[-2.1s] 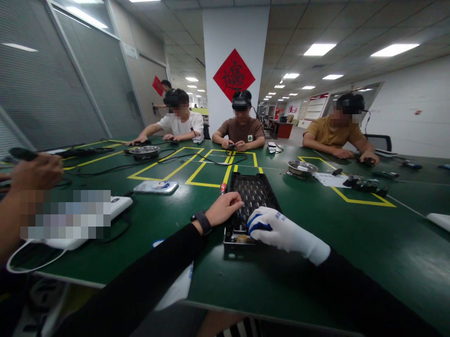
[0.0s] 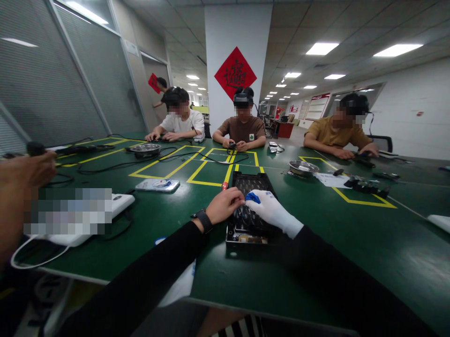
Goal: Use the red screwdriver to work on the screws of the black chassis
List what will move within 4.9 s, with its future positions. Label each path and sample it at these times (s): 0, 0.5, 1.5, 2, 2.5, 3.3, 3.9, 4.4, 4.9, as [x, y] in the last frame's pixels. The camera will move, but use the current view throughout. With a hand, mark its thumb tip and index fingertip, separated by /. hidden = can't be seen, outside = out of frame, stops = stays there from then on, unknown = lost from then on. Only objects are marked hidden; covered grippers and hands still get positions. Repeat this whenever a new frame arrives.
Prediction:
red and black screwdriver: [225, 186] [225, 186] [225, 186] [225, 186] [263, 181] [260, 184] stops
left hand: [245, 202]/[244, 204] [238, 192]/[236, 204] [236, 191]/[232, 199] [224, 204]/[218, 207] [248, 199]/[244, 205] [257, 226]/[244, 224] [257, 230]/[244, 225] [257, 232]/[244, 227] [257, 231]/[247, 228]
right hand: [249, 201]/[253, 205] [238, 231]/[241, 231] [242, 228]/[243, 225] [259, 189]/[260, 191] [260, 183]/[255, 179] [262, 185]/[248, 186] [258, 189]/[248, 189] stops

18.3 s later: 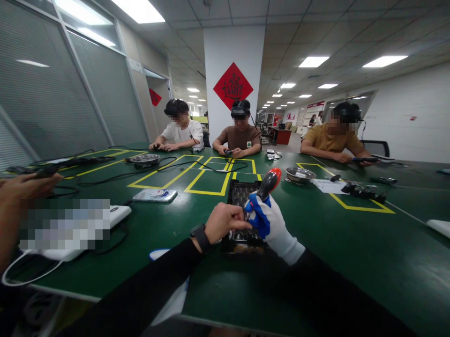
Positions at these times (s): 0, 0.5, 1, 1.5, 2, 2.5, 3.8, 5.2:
red and black screwdriver: [259, 196] [246, 212] [212, 197] [213, 202] [214, 208] [215, 216] stops
left hand: [250, 224]/[236, 225] [254, 198]/[254, 199] [217, 200]/[212, 203] [223, 202]/[216, 201] [244, 202]/[240, 208] [245, 210]/[246, 211] [245, 209]/[246, 210] [246, 206]/[245, 213]
right hand: [256, 197]/[256, 200] [253, 195]/[246, 185] [275, 187]/[270, 192] [250, 212]/[255, 212] [253, 217]/[252, 214] [251, 210]/[246, 205] [258, 202]/[255, 198] [251, 211]/[250, 209]

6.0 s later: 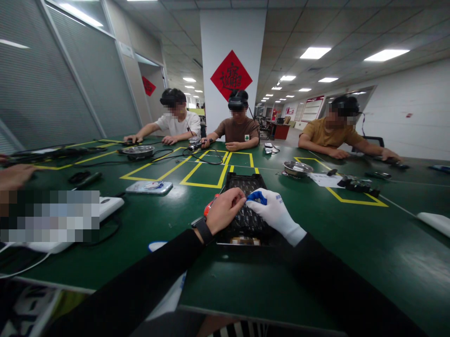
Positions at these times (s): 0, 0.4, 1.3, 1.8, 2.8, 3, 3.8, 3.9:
red and black screwdriver: [210, 206] [210, 206] [210, 206] [210, 206] [210, 206] [210, 206] [214, 192] [212, 181]
left hand: [244, 199]/[244, 201] [242, 196]/[241, 200] [246, 200]/[247, 203] [248, 202]/[247, 215] [252, 207]/[250, 229] [252, 208]/[251, 229] [217, 197]/[209, 199] [218, 190]/[210, 192]
right hand: [250, 201]/[251, 201] [252, 199]/[256, 197] [253, 200]/[256, 204] [252, 229]/[255, 228] [254, 230]/[252, 228] [254, 230]/[251, 228] [256, 192]/[253, 186] [252, 193]/[247, 177]

